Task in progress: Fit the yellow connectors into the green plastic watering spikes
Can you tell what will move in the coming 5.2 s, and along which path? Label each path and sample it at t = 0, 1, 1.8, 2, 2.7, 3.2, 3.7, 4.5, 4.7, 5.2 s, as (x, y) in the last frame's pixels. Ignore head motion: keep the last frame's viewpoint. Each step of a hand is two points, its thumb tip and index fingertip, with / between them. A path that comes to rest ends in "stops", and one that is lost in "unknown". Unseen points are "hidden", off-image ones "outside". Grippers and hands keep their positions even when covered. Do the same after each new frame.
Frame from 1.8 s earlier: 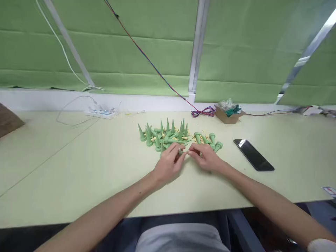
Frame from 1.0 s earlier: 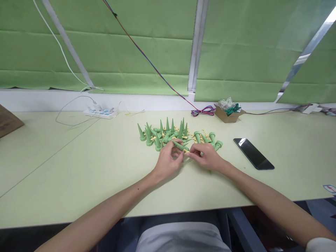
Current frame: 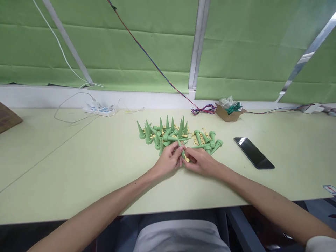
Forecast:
left hand: (186, 145)/(184, 153) (187, 147)/(184, 154) (189, 148)/(186, 153) (190, 148)/(186, 153) (186, 147)/(182, 156) (186, 147)/(182, 156) (186, 146)/(181, 156) (184, 146)/(179, 154) (184, 147)/(182, 153) (184, 146)/(187, 146)
right hand: (186, 161)/(190, 162) (186, 162)/(191, 163) (183, 161)/(190, 165) (183, 161)/(191, 165) (185, 162)/(191, 163) (185, 162)/(191, 164) (186, 163)/(190, 164) (183, 155)/(189, 159) (184, 155)/(188, 158) (185, 152)/(189, 154)

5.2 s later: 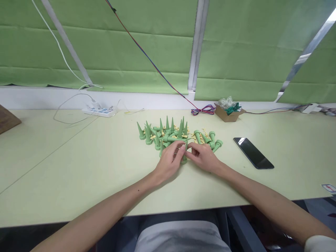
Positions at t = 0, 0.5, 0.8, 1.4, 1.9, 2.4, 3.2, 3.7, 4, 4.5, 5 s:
green plastic watering spike: (184, 154) (187, 149) (182, 153) (179, 151) (175, 149) stops
green plastic watering spike: (198, 137) (198, 137) (198, 137) (198, 137) (197, 135) (197, 135) (197, 135) (197, 135) (197, 133) (197, 129) (182, 138)
left hand: (184, 147)/(187, 147) (197, 176)/(190, 182) (197, 177)/(191, 183) (192, 168)/(192, 174) (187, 162)/(185, 167) (188, 163)/(187, 166) (192, 168)/(193, 170) (192, 168)/(193, 171) (193, 167)/(195, 170) (188, 161)/(188, 167) (182, 157)/(180, 164)
right hand: (185, 152)/(189, 154) (188, 145)/(192, 150) (184, 148)/(192, 155) (182, 148)/(183, 153) (192, 137)/(190, 134) (197, 137)/(196, 131) (199, 139)/(196, 132) (199, 140)/(195, 132) (199, 138)/(196, 131) (198, 132)/(199, 128) (193, 138)/(196, 136)

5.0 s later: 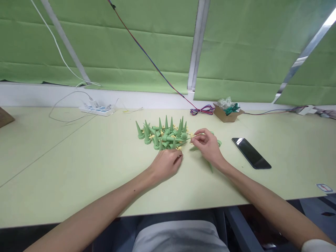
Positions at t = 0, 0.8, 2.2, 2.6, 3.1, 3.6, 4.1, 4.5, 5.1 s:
green plastic watering spike: (181, 138) (186, 143) (188, 145) (189, 144) (194, 138) (186, 142) (183, 149) (181, 147) (184, 153)
left hand: (180, 156)/(179, 164) (178, 157)/(171, 163) (165, 162)/(155, 161) (162, 162)/(159, 165) (182, 163)/(171, 168) (187, 153)/(180, 160) (188, 154)/(185, 156) (188, 154)/(182, 155) (188, 158)/(184, 163)
right hand: (192, 138)/(195, 136) (190, 146)/(188, 139) (192, 146)/(191, 143) (194, 145)/(192, 142) (195, 143)/(194, 140) (189, 155)/(188, 153) (186, 159)/(181, 149) (201, 136)/(199, 130) (205, 127)/(204, 134)

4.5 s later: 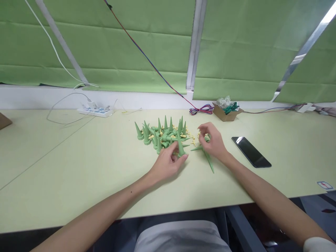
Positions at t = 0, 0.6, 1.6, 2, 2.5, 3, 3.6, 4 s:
green plastic watering spike: (181, 148) (184, 153) (182, 157) (182, 157) (183, 160) stops
green plastic watering spike: (198, 148) (198, 148) (194, 147) (191, 151) (192, 156) stops
yellow connector: hidden hidden hidden hidden hidden (190, 134) (194, 130) (200, 129)
left hand: (188, 154)/(182, 155) (188, 159)/(183, 163) (187, 153)/(181, 162) (187, 155)/(182, 161) (189, 160)/(186, 163) stops
right hand: (201, 135)/(199, 130) (205, 127)/(204, 134) (203, 153)/(201, 147) (193, 156)/(192, 150) (194, 133)/(191, 132) (190, 136)/(190, 134) (193, 129)/(196, 129) (197, 125)/(201, 126)

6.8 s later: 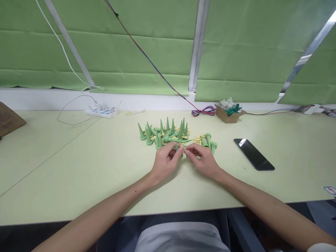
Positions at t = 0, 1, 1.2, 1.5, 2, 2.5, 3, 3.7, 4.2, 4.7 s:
green plastic watering spike: (180, 151) (191, 149) (188, 153) (189, 155) (186, 149) (186, 149) (189, 151) (185, 145) (187, 151) (192, 152)
yellow connector: (185, 148) (182, 145) (181, 147) (180, 149) (179, 153) (178, 152) (178, 151) (179, 153) hidden hidden
left hand: (183, 148)/(180, 154) (181, 148)/(182, 155) (183, 148)/(179, 162) (186, 149)/(180, 162) (189, 156)/(185, 153) (187, 154)/(187, 150) (184, 154)/(184, 147) (190, 154)/(186, 158) (186, 155)/(191, 150) (186, 149)/(184, 161)
right hand: (186, 152)/(185, 155) (194, 142)/(194, 148) (193, 145)/(192, 150) (193, 146)/(191, 150) (192, 146)/(193, 153) (191, 145)/(195, 156) (195, 145)/(200, 155) (192, 146)/(196, 156) (192, 145)/(198, 157) (195, 144)/(197, 154)

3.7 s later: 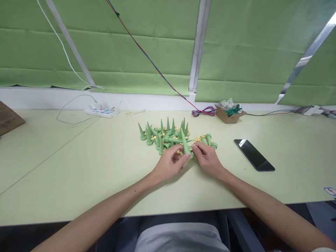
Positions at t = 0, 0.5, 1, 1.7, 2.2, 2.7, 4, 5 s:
green plastic watering spike: (186, 146) (187, 151) (192, 152) (189, 150) (192, 146) (188, 155) (190, 154) (189, 150)
left hand: (190, 154)/(187, 158) (187, 155)/(191, 150) (187, 149)/(184, 161) (190, 158)/(183, 158) (185, 147)/(184, 158) (186, 148)/(181, 164) (188, 148)/(185, 163) (189, 156)/(189, 153)

